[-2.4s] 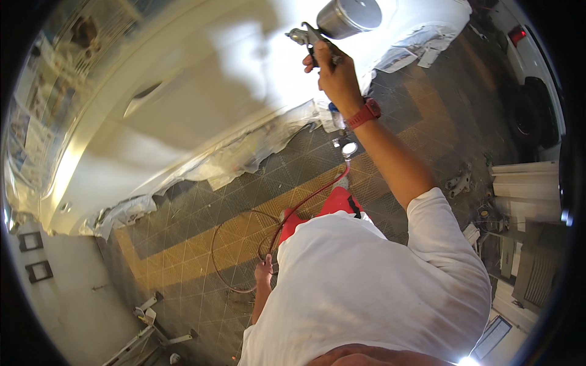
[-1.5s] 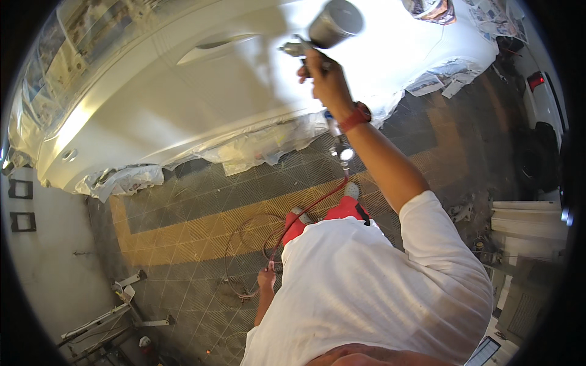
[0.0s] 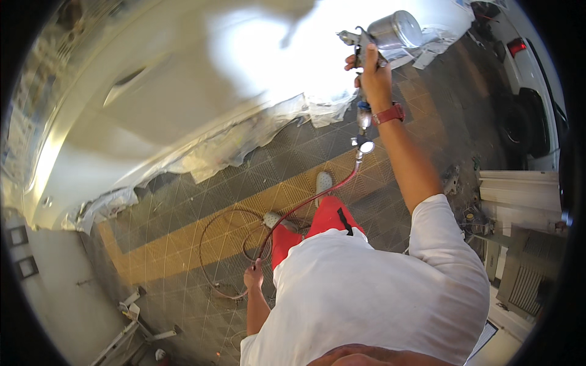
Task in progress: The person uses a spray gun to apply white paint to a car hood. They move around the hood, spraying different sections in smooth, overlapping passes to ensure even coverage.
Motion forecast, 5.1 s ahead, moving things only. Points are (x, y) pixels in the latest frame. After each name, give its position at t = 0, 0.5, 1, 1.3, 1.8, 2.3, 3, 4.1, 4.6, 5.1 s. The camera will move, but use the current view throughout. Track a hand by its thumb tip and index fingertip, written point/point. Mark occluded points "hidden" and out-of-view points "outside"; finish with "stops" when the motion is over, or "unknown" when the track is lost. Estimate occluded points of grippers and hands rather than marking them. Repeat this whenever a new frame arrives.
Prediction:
metal spray gun with paint cup: (368, 46) (149, 119) (210, 102) (183, 92) (184, 77) (149, 129) (227, 87) (447, 52) (277, 83) (165, 145)
red air hose: (272, 231) (224, 267) (232, 251) (230, 252) (227, 256) (204, 259) (239, 245) (323, 181) (253, 241) (234, 262)
left hand: (259, 259)/(256, 268) (241, 291)/(247, 298) (247, 282)/(251, 290) (246, 278)/(249, 286) (251, 272)/(256, 279) (237, 291)/(248, 297) (249, 280)/(252, 288) (291, 231)/(287, 244) (250, 276)/(251, 285) (249, 291)/(253, 299)
right hand: (368, 44)/(353, 52) (141, 130)/(145, 125) (205, 116)/(204, 114) (142, 52)/(155, 69) (130, 38)/(148, 56) (149, 138)/(150, 140) (230, 92)/(222, 103) (446, 44)/(436, 48) (273, 88)/(269, 96) (161, 149)/(170, 152)

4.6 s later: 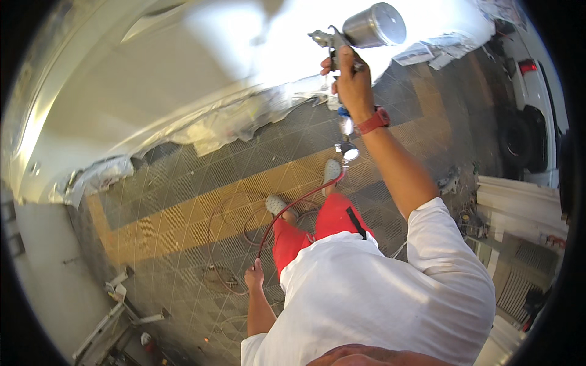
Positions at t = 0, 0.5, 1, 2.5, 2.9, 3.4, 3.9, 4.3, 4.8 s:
metal spray gun with paint cup: (342, 46) (196, 91) (411, 62) (287, 79) (228, 98) (397, 74) (432, 70) (419, 73) (283, 103)
red air hose: (277, 218) (251, 242) (316, 200) (264, 229) (256, 245) (308, 201) (339, 164) (316, 166) (250, 223)
left hand: (257, 259)/(256, 269) (254, 276)/(256, 284) (276, 243)/(270, 252) (255, 273)/(258, 282) (261, 279)/(265, 287) (290, 235)/(285, 245) (296, 215)/(291, 229) (276, 221)/(275, 235) (240, 266)/(243, 276)
right hand: (340, 48)/(327, 58) (193, 94)/(199, 103) (415, 66)/(399, 71) (288, 85)/(280, 93) (222, 110)/(218, 109) (401, 78)/(386, 81) (435, 72)/(423, 74) (420, 71)/(409, 76) (281, 110)/(274, 115)

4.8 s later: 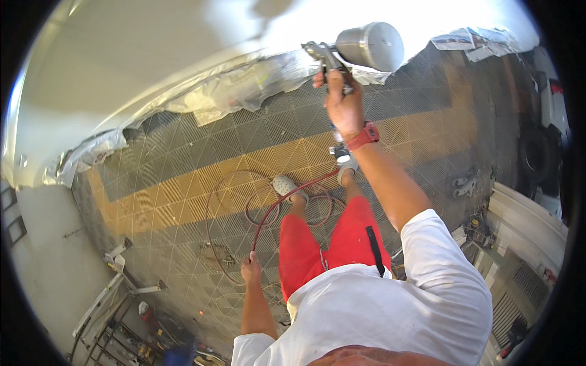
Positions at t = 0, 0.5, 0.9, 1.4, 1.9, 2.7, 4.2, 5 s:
metal spray gun with paint cup: (335, 60) (236, 74) (415, 60) (482, 67) (444, 63) (223, 92) (426, 60) (230, 94)
red air hose: (269, 212) (259, 227) (326, 185) (388, 140) (345, 156) (262, 211) (340, 159) (263, 208)
left hand: (251, 252)/(253, 262) (255, 261)/(256, 270) (292, 231)/(286, 242) (340, 194)/(330, 203) (299, 217)/(294, 225) (261, 260)/(262, 268) (306, 218)/(302, 229) (265, 256)/(265, 263)
right hand: (333, 70)/(319, 75) (228, 85)/(231, 86) (416, 66)/(401, 71) (486, 69)/(473, 68) (447, 63)/(434, 63) (220, 101)/(221, 88) (425, 60)/(414, 63) (225, 101)/(225, 92)

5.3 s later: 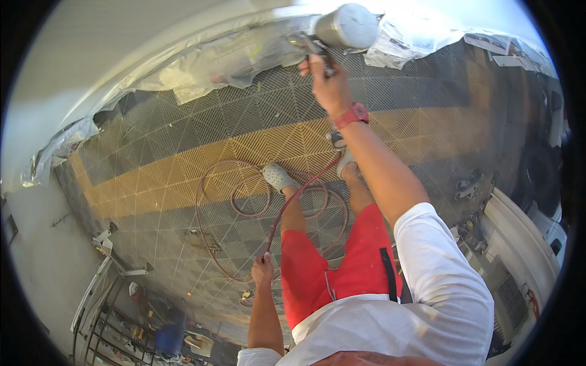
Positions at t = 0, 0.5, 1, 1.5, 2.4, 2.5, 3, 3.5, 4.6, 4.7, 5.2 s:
metal spray gun with paint cup: (320, 48) (467, 63) (478, 66) (344, 55) (348, 56) (383, 56) (479, 76) (504, 80) (497, 74) (520, 84) hidden
red air hose: (282, 210) (368, 170) (362, 147) (278, 193) (299, 188) (318, 179) (397, 144) (441, 156) (472, 145) (483, 140) (522, 142)
left hand: (267, 253)/(264, 259) (319, 220)/(308, 225) (315, 218)/(308, 222) (267, 248)/(266, 255) (278, 235)/(275, 242) (287, 228)/(283, 236) (325, 198)/(314, 207) (357, 185)/(342, 190) (436, 158)/(422, 163) (435, 157)/(423, 162) (454, 159)/(442, 162)
right hand: (312, 55)/(304, 61) (469, 66)/(455, 67) (481, 62)/(468, 61) (338, 63)/(330, 64) (338, 60)/(338, 55) (376, 60)/(372, 59) (478, 71)/(469, 70) (507, 82)/(496, 74) (498, 81)/(494, 72) (520, 86)/(515, 78) unknown

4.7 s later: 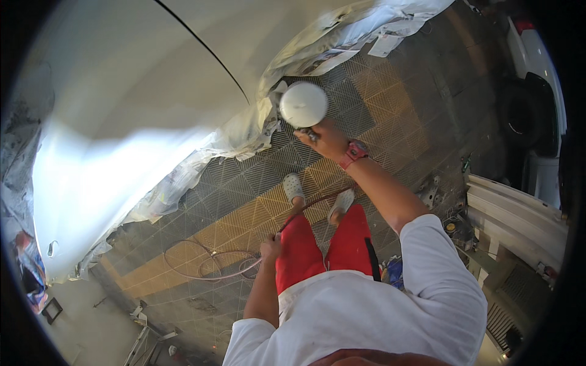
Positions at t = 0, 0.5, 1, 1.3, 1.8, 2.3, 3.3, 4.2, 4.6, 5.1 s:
metal spray gun with paint cup: (306, 124) (462, 48) (484, 37) (488, 33) (368, 80) (345, 101) (360, 92) (444, 68) (305, 113) (488, 43)
red air hose: (299, 210) (355, 187) (401, 177) (385, 195) (331, 261) (309, 272) (317, 268) (330, 258) (328, 264) (385, 225)
left hand: (279, 233)/(274, 238) (298, 228)/(292, 232) (344, 223)/(338, 228) (335, 232)/(332, 238) (305, 278)/(306, 281) (298, 295)/(300, 298) (301, 281)/(303, 284) (308, 266)/(307, 269) (310, 277)/(310, 279) (336, 242)/(330, 247)
right hand: (296, 135)/(298, 123) (467, 54)/(447, 60) (486, 33)/(475, 37) (491, 31)/(476, 35) (363, 95)/(347, 95) (336, 111)/(329, 115) (358, 107)/(340, 115) (447, 72)/(415, 81) (311, 129)/(289, 139) (494, 48)/(473, 54)

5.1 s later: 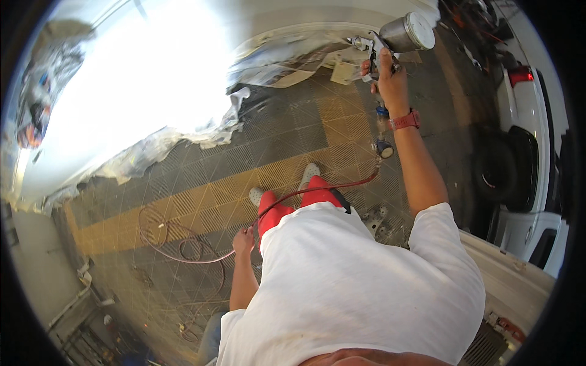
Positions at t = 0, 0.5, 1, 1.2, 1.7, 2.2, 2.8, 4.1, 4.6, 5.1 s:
metal spray gun with paint cup: (381, 48) (448, 58) (458, 45) (441, 36) (275, 14) (224, 4) (443, 25) (154, 2) (104, 20) (117, 10)
red air hose: (273, 205) (336, 180) (340, 176) (324, 185) (257, 211) (239, 211) (323, 173) (209, 214) (192, 210) (191, 202)
left hand: (250, 227)/(247, 232) (286, 203)/(278, 207) (280, 208)/(272, 214) (270, 214)/(263, 220) (239, 235)/(236, 238) (232, 236)/(230, 241) (273, 195)/(266, 198) (216, 229)/(214, 232) (213, 226)/(212, 229) (213, 212)/(212, 215)
right hand: (382, 49)/(368, 61) (450, 55)/(438, 63) (458, 39)/(446, 44) (444, 33)/(430, 40) (273, 13)/(272, 37) outside/(224, 21) (447, 21)/(435, 29) outside/(168, 11) (83, 7)/(102, 22) unknown

